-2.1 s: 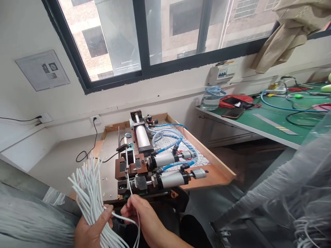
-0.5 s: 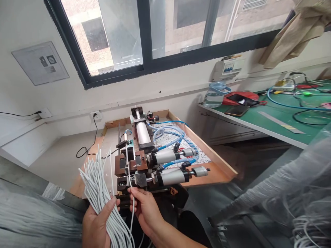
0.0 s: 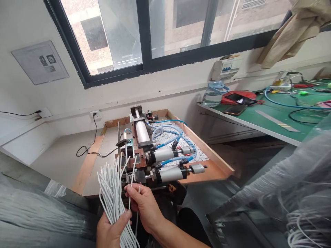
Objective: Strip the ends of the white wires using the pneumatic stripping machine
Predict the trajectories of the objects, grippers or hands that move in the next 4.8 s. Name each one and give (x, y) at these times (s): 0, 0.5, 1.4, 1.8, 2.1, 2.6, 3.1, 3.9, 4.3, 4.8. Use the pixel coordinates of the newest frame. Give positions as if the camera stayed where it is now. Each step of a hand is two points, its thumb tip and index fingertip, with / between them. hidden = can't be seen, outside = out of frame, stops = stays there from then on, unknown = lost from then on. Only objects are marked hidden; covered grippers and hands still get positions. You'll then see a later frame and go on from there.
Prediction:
bundle of white wires: (114, 207) (106, 212) (108, 201) (107, 201) (109, 201) (107, 200) (110, 202) (106, 200) (111, 202) (106, 199)
bunch of stripped white wires: hidden hidden hidden hidden (141, 199) (144, 196) (142, 199) (148, 195) (143, 198) (148, 194)
single white wire: (131, 185) (131, 187) (146, 186) (141, 186) hidden hidden hidden hidden hidden hidden
left hand: (127, 209)/(123, 204) (120, 207)/(116, 206) (115, 194)/(113, 192) (118, 193)/(115, 191) (119, 195)/(118, 194) (117, 194)/(113, 193) (120, 196)/(117, 192) (117, 194)/(114, 192) (120, 197)/(119, 192) (116, 194)/(113, 192)
right hand: (128, 186)/(126, 193) (130, 188)/(126, 196) (131, 185)/(131, 193) (126, 190)/(123, 196) (128, 195)/(125, 204) (132, 192)/(129, 201) (128, 198)/(127, 205) (135, 196)/(137, 204) (126, 201)/(126, 206) (131, 196)/(134, 205)

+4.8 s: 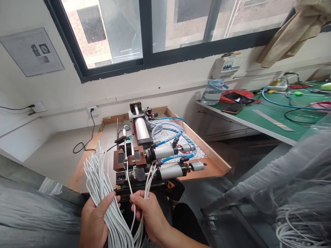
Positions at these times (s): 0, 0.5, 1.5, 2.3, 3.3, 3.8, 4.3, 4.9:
bunch of stripped white wires: (147, 192) (143, 198) (143, 195) (139, 195) (140, 195) (147, 194) stops
left hand: (114, 192)/(111, 190) (116, 190)/(114, 185) (117, 191)/(116, 190) (118, 193)/(114, 185) (121, 190)/(119, 186) (116, 192)/(113, 190) (116, 191)/(113, 190) (118, 194)/(116, 191)
right hand: (130, 194)/(133, 203) (125, 202)/(126, 207) (129, 194)/(127, 200) (122, 207)/(125, 210) (123, 196)/(124, 200) (134, 195)/(131, 204) (133, 193)/(132, 201) (132, 194)/(131, 199)

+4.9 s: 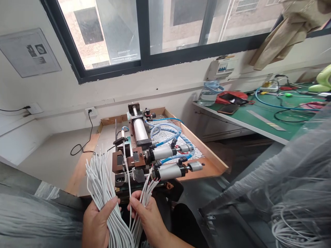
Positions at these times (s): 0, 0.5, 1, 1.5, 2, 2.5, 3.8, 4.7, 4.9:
bunch of stripped white wires: (145, 196) (147, 197) (142, 199) (145, 195) (144, 197) (144, 192) (138, 196) (138, 192) (141, 194)
right hand: (131, 196)/(131, 202) (132, 200)/(134, 208) (126, 204)/(126, 207) (130, 196)/(129, 205) (128, 200)/(127, 204) (131, 195)/(128, 202) (123, 207)/(125, 209) (124, 198)/(125, 203) (128, 197)/(128, 205)

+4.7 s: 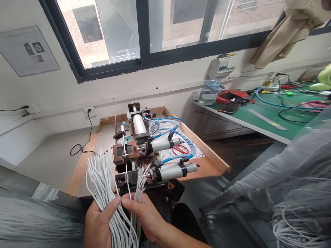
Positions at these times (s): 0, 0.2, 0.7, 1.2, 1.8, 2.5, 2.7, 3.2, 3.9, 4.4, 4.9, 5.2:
bundle of white wires: (107, 200) (107, 201) (101, 203) (98, 202) (93, 203) (93, 204) (94, 205) (105, 205) (94, 204) (94, 201) (101, 202) (108, 206)
bunch of stripped white wires: (139, 194) (142, 196) (147, 198) (145, 203) (152, 205) (148, 203) (146, 204) (139, 240) hidden hidden hidden hidden
single white wire: hidden hidden hidden hidden hidden hidden hidden (125, 216) (130, 196) (130, 190) (129, 190) (138, 192)
single white wire: hidden hidden hidden hidden hidden hidden hidden hidden hidden hidden (114, 179) (126, 188)
left hand: (118, 196)/(116, 189) (119, 198)/(119, 195) (114, 199)/(111, 196) (112, 199)/(110, 202) (106, 195)/(103, 195) (107, 197)/(104, 198) (109, 198)/(105, 199) (117, 198)/(115, 198) (107, 197)/(102, 196) (107, 194)/(101, 192) (115, 197)/(111, 197) (121, 202)/(117, 195)
right hand: (124, 200)/(125, 205) (128, 199)/(128, 207) (132, 200)/(132, 206) (129, 209)/(131, 215) (134, 214)/(138, 219) (131, 214)/(135, 219) (133, 220)/(134, 222) (129, 211)/(131, 220) (129, 192)/(128, 200) (130, 185)/(128, 188) (126, 187)/(122, 191) (125, 191)/(126, 197)

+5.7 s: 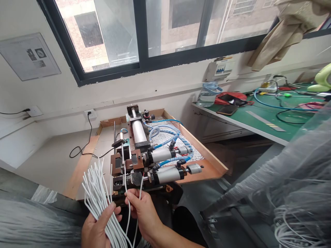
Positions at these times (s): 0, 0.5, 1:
bundle of white wires: (100, 208) (94, 210) (90, 225)
single white wire: (140, 194) (143, 204) (145, 242)
single white wire: (126, 192) (125, 206) outside
left hand: (114, 203)/(110, 202) (111, 204)/(107, 203) (109, 219)/(102, 215)
right hand: (127, 190)/(127, 198) (128, 207)/(127, 216) outside

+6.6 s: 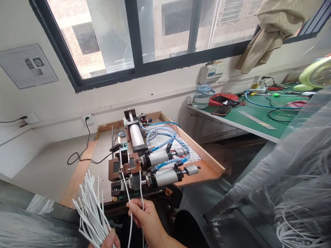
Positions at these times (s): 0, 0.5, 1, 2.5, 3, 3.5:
bundle of white wires: hidden hidden (94, 229) outside (89, 235) (90, 210)
single white wire: (142, 198) (141, 197) (141, 208) (169, 238) hidden hidden
single white wire: (129, 198) (127, 197) (128, 211) outside (114, 241) (127, 194)
right hand: (129, 202)/(126, 209) (127, 201)/(127, 210) (129, 219)/(128, 230) (170, 216)/(173, 198) outside (128, 193)/(124, 200)

